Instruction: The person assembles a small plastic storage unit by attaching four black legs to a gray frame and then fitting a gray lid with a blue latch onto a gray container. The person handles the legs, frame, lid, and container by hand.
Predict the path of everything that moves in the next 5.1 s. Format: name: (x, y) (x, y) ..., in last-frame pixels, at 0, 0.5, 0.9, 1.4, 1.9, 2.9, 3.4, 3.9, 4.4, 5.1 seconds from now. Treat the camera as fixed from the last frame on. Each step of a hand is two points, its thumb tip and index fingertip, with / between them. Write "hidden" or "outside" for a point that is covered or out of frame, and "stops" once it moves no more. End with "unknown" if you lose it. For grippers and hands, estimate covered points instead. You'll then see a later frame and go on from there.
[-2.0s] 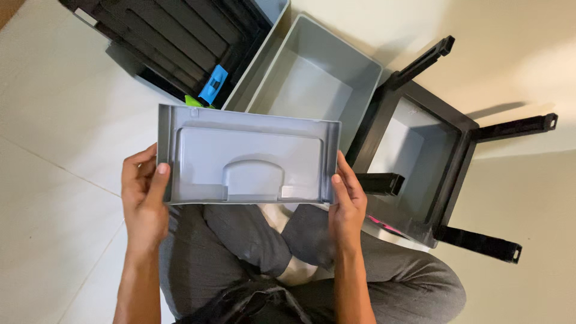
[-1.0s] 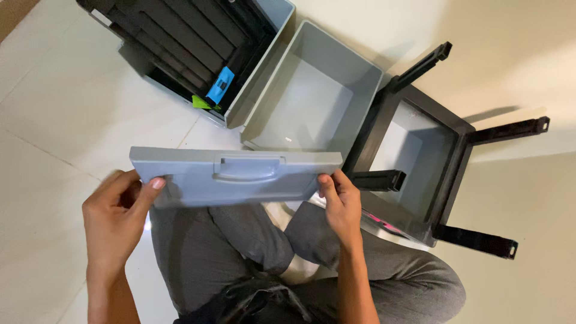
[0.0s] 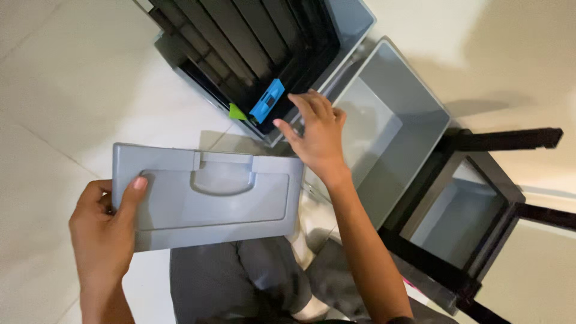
gray plastic lid panel: (209, 197) (210, 192) (211, 194) (241, 215) (276, 264) (278, 276) (272, 275) (268, 275) (270, 279) (299, 310)
blue plastic latch: (267, 101) (267, 101) (287, 98) (380, 169) (447, 311) outside outside outside outside outside
left hand: (141, 179)/(132, 192) (148, 169)/(134, 181) (151, 168)/(136, 181) (174, 180)/(164, 192) (222, 222)/(213, 222) (225, 235)/(214, 237) (218, 233)/(208, 237) (212, 234)/(202, 239) (213, 239)/(204, 242) (249, 265)/(241, 265)
right hand: (276, 125)/(292, 96) (264, 131)/(286, 81) (267, 126)/(289, 80) (357, 197)/(362, 143) (418, 300)/(411, 257) (404, 319)/(399, 286) (397, 311)/(398, 281) outside/(397, 291) (401, 305)/(377, 282) outside/(410, 315)

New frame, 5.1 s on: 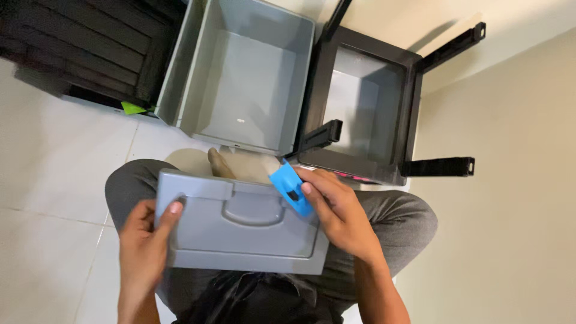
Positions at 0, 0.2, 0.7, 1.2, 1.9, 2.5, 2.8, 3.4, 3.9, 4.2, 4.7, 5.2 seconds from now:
gray plastic lid panel: (243, 224) (268, 232) (307, 239) (323, 237) (329, 233) (345, 232) (343, 234) (335, 239) (329, 238) (327, 238) (326, 238) (324, 241)
blue plastic latch: (292, 190) (307, 198) (333, 212) (348, 216) (345, 215) (348, 221) (346, 224) (341, 226) (339, 222) (338, 221) (337, 221) (330, 220)
left hand: (176, 206)/(174, 211) (209, 208)/(207, 210) (253, 215)/(247, 214) (264, 216)/(258, 214) (319, 224)/(302, 189) (329, 230)/(327, 200) (329, 237)/(318, 204) (325, 236)/(303, 213) (320, 241)/(307, 209) (316, 235)/(308, 210) (315, 233)/(305, 212) (314, 233)/(299, 210)
right hand: (304, 189)/(292, 173) (321, 198)/(312, 184) (343, 209)/(338, 197) (345, 235)/(353, 198) (353, 226)/(348, 202) (359, 237)/(373, 210) (360, 240)/(370, 212) (355, 240)/(363, 219) (353, 236)/(360, 213) (351, 236)/(360, 213) (350, 236)/(359, 215) (349, 233)/(352, 209)

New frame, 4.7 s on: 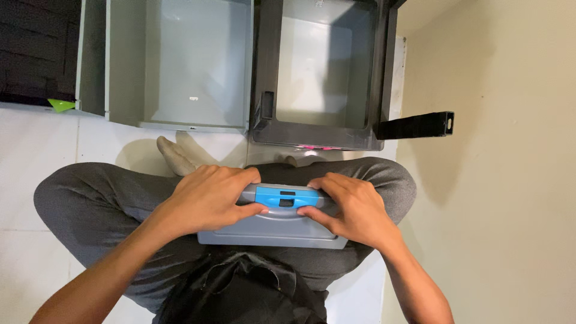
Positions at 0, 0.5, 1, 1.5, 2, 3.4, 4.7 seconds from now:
gray plastic lid panel: (275, 218) (272, 222) (280, 212) (329, 144) (358, 101) (360, 72) (345, 37)
blue plastic latch: (287, 198) (279, 197) (274, 188) (298, 140) (326, 102) (335, 58) (325, 6)
left hand: (261, 214)/(252, 189) (259, 213)/(247, 188) (259, 207)/(243, 186) (283, 167)/(272, 157) (313, 130)/(304, 123) (319, 124)/(310, 88) (215, 162)/(205, 140)
right hand: (301, 214)/(314, 188) (298, 211)/(304, 183) (305, 193)/(321, 156) (314, 184)/(343, 142) (304, 196)/(327, 140) (311, 148)/(335, 107) (230, 188)/(256, 145)

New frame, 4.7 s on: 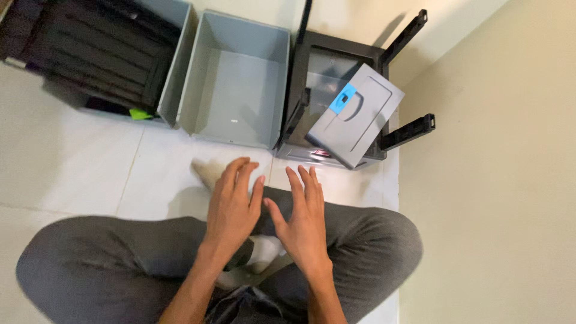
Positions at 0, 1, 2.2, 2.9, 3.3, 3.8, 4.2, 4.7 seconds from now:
gray open plastic container: (237, 83) (213, 65) (155, 76) (122, 103) (118, 144) (148, 188) (143, 156) (141, 165)
left hand: (260, 180)/(253, 165) (179, 115)/(162, 97) (85, 152)/(76, 144) (10, 146)/(3, 134) outside (45, 119)/(50, 104) (45, 120)/(9, 73) (31, 151)/outside
right hand: (267, 203)/(290, 169) (240, 121)/(259, 99) (242, 140)/(261, 115) (226, 117)/(238, 73) (192, 73)/(169, 10) (191, 85)/(196, 77) (246, 109)/(263, 106) (261, 149)/(270, 146)

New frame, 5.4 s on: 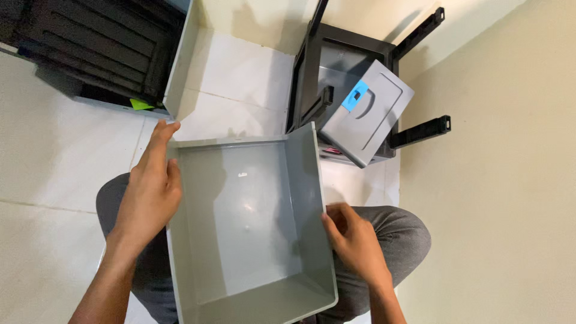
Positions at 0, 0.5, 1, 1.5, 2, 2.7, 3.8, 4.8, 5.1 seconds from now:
gray plastic lid panel: (366, 113) (366, 113) (366, 113) (366, 113) (367, 116) (393, 82) (307, 72) (297, 74) (325, 90)
blue plastic latch: (356, 95) (356, 95) (356, 95) (356, 95) (351, 102) (370, 70) (262, 74) (296, 67) (330, 84)
gray open plastic container: (250, 229) (264, 230) (268, 221) (267, 212) stops
left hand: (172, 163)/(173, 123) (209, 147)/(207, 115) (222, 133)/(218, 110) (313, 131)/(316, 113) (337, 128)/(337, 113) (323, 116)/(324, 106) (279, 135)/(250, 75) (269, 128)/(239, 70) (224, 119)/(202, 87)
right hand: (324, 218)/(329, 212) (336, 195)/(340, 191) (352, 191)/(351, 191) (364, 162)/(383, 156) (362, 158)/(369, 158) (393, 135)/(387, 128) (336, 161)/(346, 132) (370, 127)/(370, 110) (388, 128)/(393, 119)

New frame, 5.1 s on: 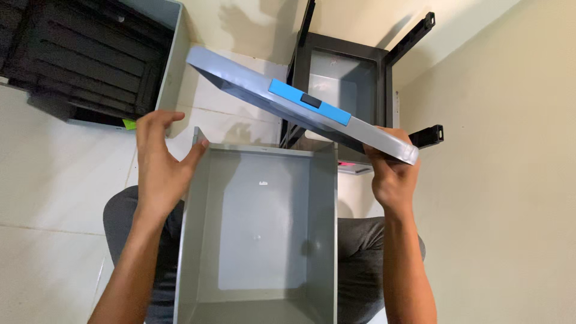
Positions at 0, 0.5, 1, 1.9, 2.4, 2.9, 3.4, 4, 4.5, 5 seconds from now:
gray plastic lid panel: (303, 110) (302, 116) (283, 142) (280, 152) (280, 154) (283, 156) (285, 157) (279, 155) (280, 159) (279, 162)
blue plastic latch: (310, 102) (312, 109) (291, 136) (281, 149) (282, 148) (285, 149) (286, 150) (278, 149) (281, 153) (280, 156)
gray open plastic container: (257, 234) (257, 236) (261, 240) (264, 243) (264, 243) stops
left hand: (205, 143)/(181, 115) (201, 161)/(197, 134) (201, 177)/(187, 133) (205, 170)/(191, 132) (180, 139)/(217, 130) (198, 148)/(213, 121) (217, 176)/(209, 123) (213, 176)/(206, 123) (211, 180)/(215, 137) (208, 173)/(214, 141)
right hand: (369, 144)/(372, 135) (366, 141)/(370, 132) (348, 157)/(347, 144) (353, 165)/(334, 157) (352, 168)/(334, 157) (335, 168)/(330, 161) (362, 166)/(342, 161) (352, 174)/(338, 154) (368, 165)/(341, 161) (369, 169)/(340, 168)

